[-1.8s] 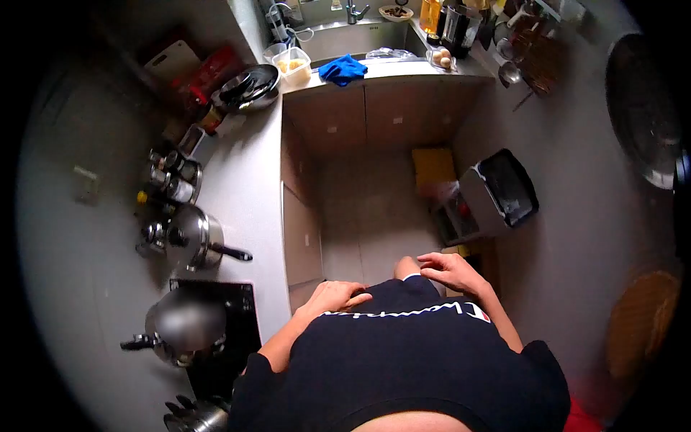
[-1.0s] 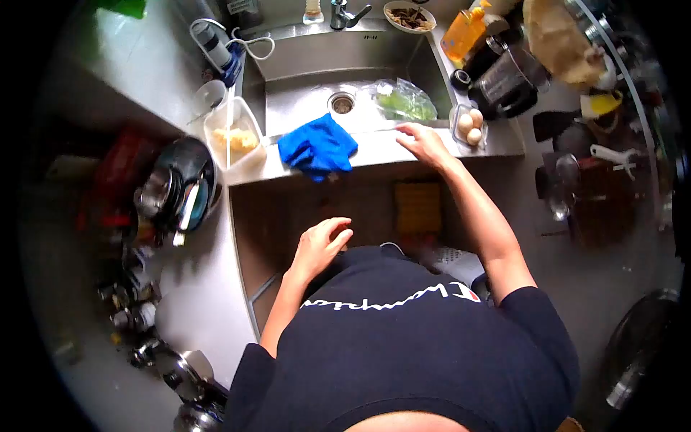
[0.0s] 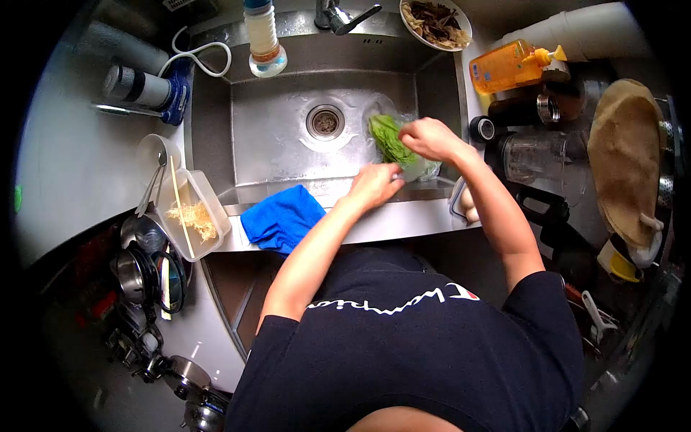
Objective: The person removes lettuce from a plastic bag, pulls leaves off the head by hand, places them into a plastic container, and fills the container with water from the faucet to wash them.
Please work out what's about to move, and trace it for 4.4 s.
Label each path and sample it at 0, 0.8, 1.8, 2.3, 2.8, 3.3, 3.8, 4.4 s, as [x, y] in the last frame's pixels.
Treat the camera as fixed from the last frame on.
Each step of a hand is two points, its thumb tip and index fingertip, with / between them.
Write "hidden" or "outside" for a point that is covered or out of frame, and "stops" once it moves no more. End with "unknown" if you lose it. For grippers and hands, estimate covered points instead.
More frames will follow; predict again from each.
clear plastic bag: [399, 146] [392, 146] [331, 139] [329, 129] [341, 142] [364, 133] [290, 205] [200, 278]
head of lettuce: [391, 141] [389, 135] [361, 157] [346, 183] [316, 232] [308, 242] [349, 203] [446, 126]
left hand: [401, 183]/[397, 172] [398, 197]/[400, 190] [283, 109]/[292, 111] [322, 129]/[311, 113] [310, 99]/[299, 100] [337, 114]/[332, 110] [301, 148]/[294, 146] [126, 192]/[145, 190]
right hand: [406, 140]/[405, 140] [393, 135]/[406, 112] [385, 178]/[382, 138] [384, 194]/[365, 154] [364, 233]/[338, 220] [348, 249]/[325, 243] [360, 233]/[422, 214] [461, 139]/[492, 130]

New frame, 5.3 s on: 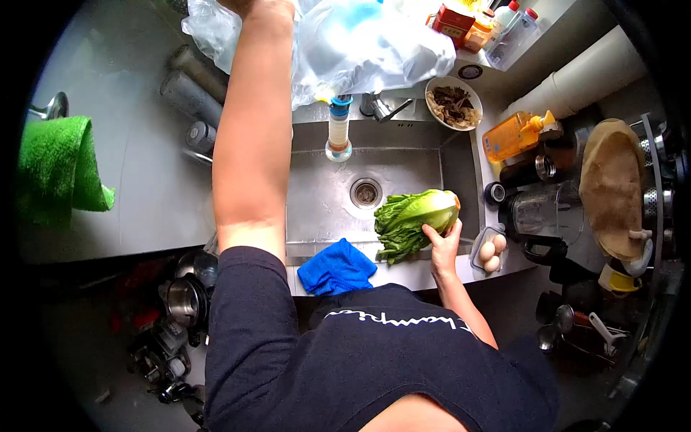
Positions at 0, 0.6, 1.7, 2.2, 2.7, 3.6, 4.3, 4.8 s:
clear plastic bag: [351, 49] [316, 74] [311, 87] [305, 90] stops
head of lettuce: [416, 221] [411, 216] [396, 210] [398, 204] [382, 197] [376, 219] stops
left hand: outside [264, 48]/[272, 41] [286, 72]/[304, 82] [328, 109]/[332, 106] [316, 85]/[317, 78] [364, 204]/[373, 203] [361, 206]/[377, 201] [357, 207]/[378, 204]
right hand: [426, 225]/[446, 211] [421, 222]/[441, 206] [407, 215]/[425, 196] [409, 210]/[428, 194] [393, 202]/[409, 182] [383, 195]/[384, 183] [404, 192]/[405, 187] [384, 205]/[389, 183]

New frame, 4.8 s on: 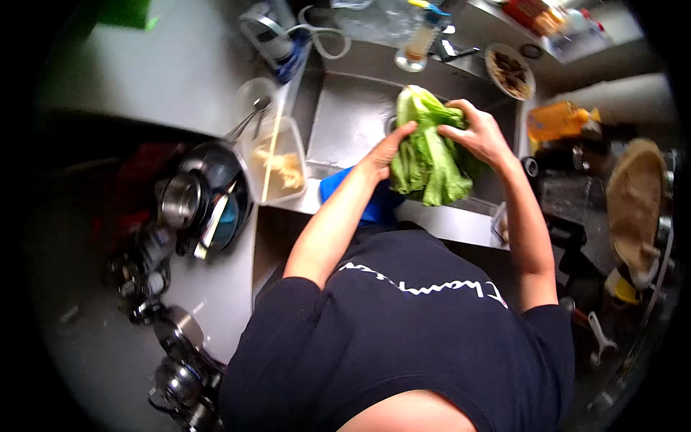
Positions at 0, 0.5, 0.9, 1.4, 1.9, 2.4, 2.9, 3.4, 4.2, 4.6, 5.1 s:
head of lettuce: [430, 146] [419, 144] [418, 138] [458, 125] [468, 139] [459, 141] [459, 141] [463, 151] [495, 162] [489, 173] [479, 178]
bunch of loose lettuce leaves: hidden hidden hidden hidden hidden hidden hidden hidden [414, 124] [430, 133] [434, 154]
left hand: [414, 123]/[431, 130] [399, 124]/[414, 128] [415, 127]/[409, 113] [461, 170]/[456, 118] [448, 134]/[441, 115] [423, 136]/[424, 114] [440, 141]/[435, 128] [438, 140]/[430, 126] [409, 103]/[424, 93] [430, 94]/[453, 106] [475, 151]/[486, 119]
right hand: [445, 127]/[451, 110] [448, 122]/[451, 108] [456, 131]/[467, 107] [467, 145]/[475, 123] [490, 141]/[473, 123] [471, 144]/[479, 120] [467, 152]/[475, 120] [478, 154]/[475, 128] [521, 157]/[499, 134] [536, 152]/[496, 128] [510, 153]/[477, 141]

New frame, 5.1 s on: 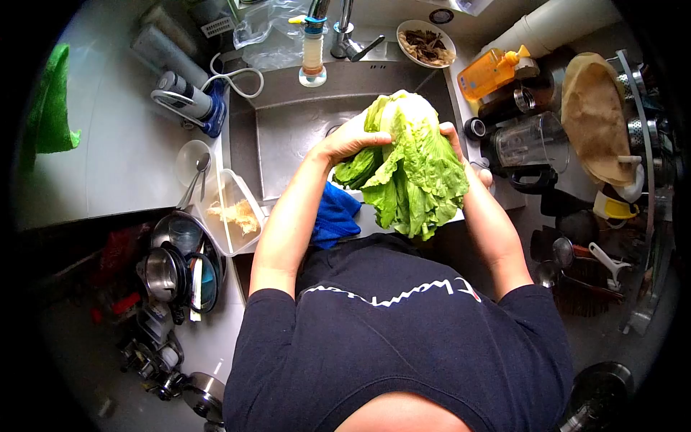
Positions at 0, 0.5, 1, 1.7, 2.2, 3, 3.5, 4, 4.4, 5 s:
head of lettuce: [416, 162] [414, 162] [413, 165] [410, 162] [414, 164] [457, 195] [474, 231] [482, 248] [503, 228] [501, 201]
bunch of loose lettuce leaves: [360, 157] [359, 156] [363, 157] [350, 147] [366, 145] [375, 150] [373, 152] [393, 175] [382, 179] [365, 182]
left hand: [396, 139]/[403, 102] [390, 138]/[395, 108] [398, 139]/[396, 110] [376, 133]/[379, 99] [386, 120]/[375, 97] [359, 125]/[379, 124] [355, 121]/[374, 120] [395, 138]/[407, 146] [382, 142]/[396, 151] [356, 146]/[372, 152]
right hand: [440, 125]/[403, 126] [428, 119]/[399, 123] [424, 129]/[405, 129] [414, 124]/[409, 119] [404, 132]/[414, 112] [490, 166]/[468, 160] [513, 217]/[494, 193] [521, 250]/[508, 234] [524, 209]/[526, 208] [527, 169]/[538, 166]

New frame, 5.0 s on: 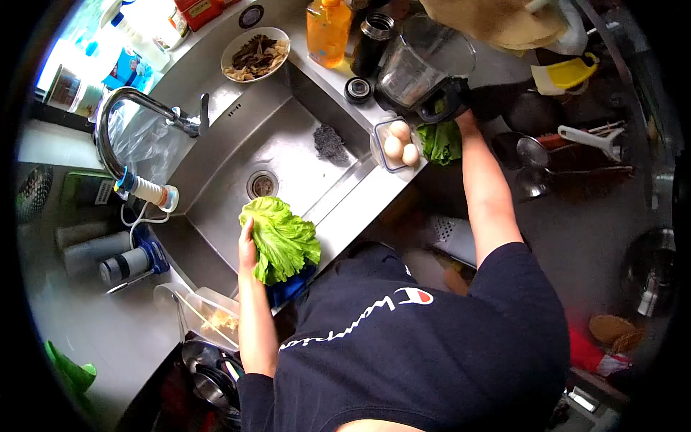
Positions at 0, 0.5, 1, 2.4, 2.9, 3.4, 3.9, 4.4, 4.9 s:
bunch of loose lettuce leaves: [281, 238] [280, 228] [248, 220] [218, 204] [223, 204] [222, 208] [230, 206] [223, 206] [228, 201]
left hand: [250, 217]/[270, 206] [248, 208]/[267, 196] [218, 216]/[229, 201] [192, 203]/[200, 185] [200, 194]/[198, 186] [196, 209]/[204, 195] [200, 195]/[210, 191] [194, 198]/[197, 196] [203, 194]/[207, 191]
right hand: [443, 91]/[453, 78] [447, 114]/[462, 102] [254, 167]/[252, 161] [212, 116]/[210, 112] [210, 198]/[213, 198] [208, 184]/[211, 188] [209, 182]/[215, 177] [213, 203]/[221, 207] [215, 195]/[221, 194]

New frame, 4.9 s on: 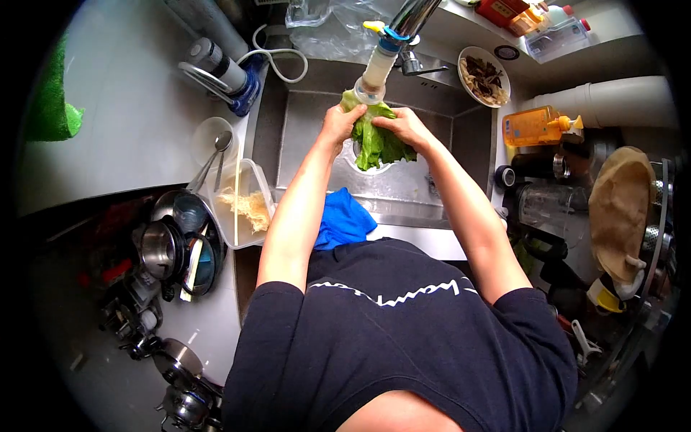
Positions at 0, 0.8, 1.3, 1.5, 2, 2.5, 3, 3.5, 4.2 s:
bunch of loose lettuce leaves: [376, 136] [354, 106] [361, 107] [356, 112] [354, 111] [340, 97] [341, 115] [347, 109] [376, 123]
left hand: [365, 107]/[366, 108] [346, 119]/[356, 116] [346, 101]/[359, 103] [339, 98]/[350, 106] [333, 94]/[343, 92] [329, 92]/[333, 90] [341, 107]/[341, 103] [355, 111]/[357, 106] [365, 106]/[372, 103]
right hand: [375, 121]/[374, 124] [363, 112]/[359, 107] [370, 119]/[366, 112] [372, 116]/[371, 115] [381, 105]/[365, 115] [352, 107]/[354, 100] [357, 122]/[355, 115] [367, 110]/[362, 113] [393, 110]/[382, 107]

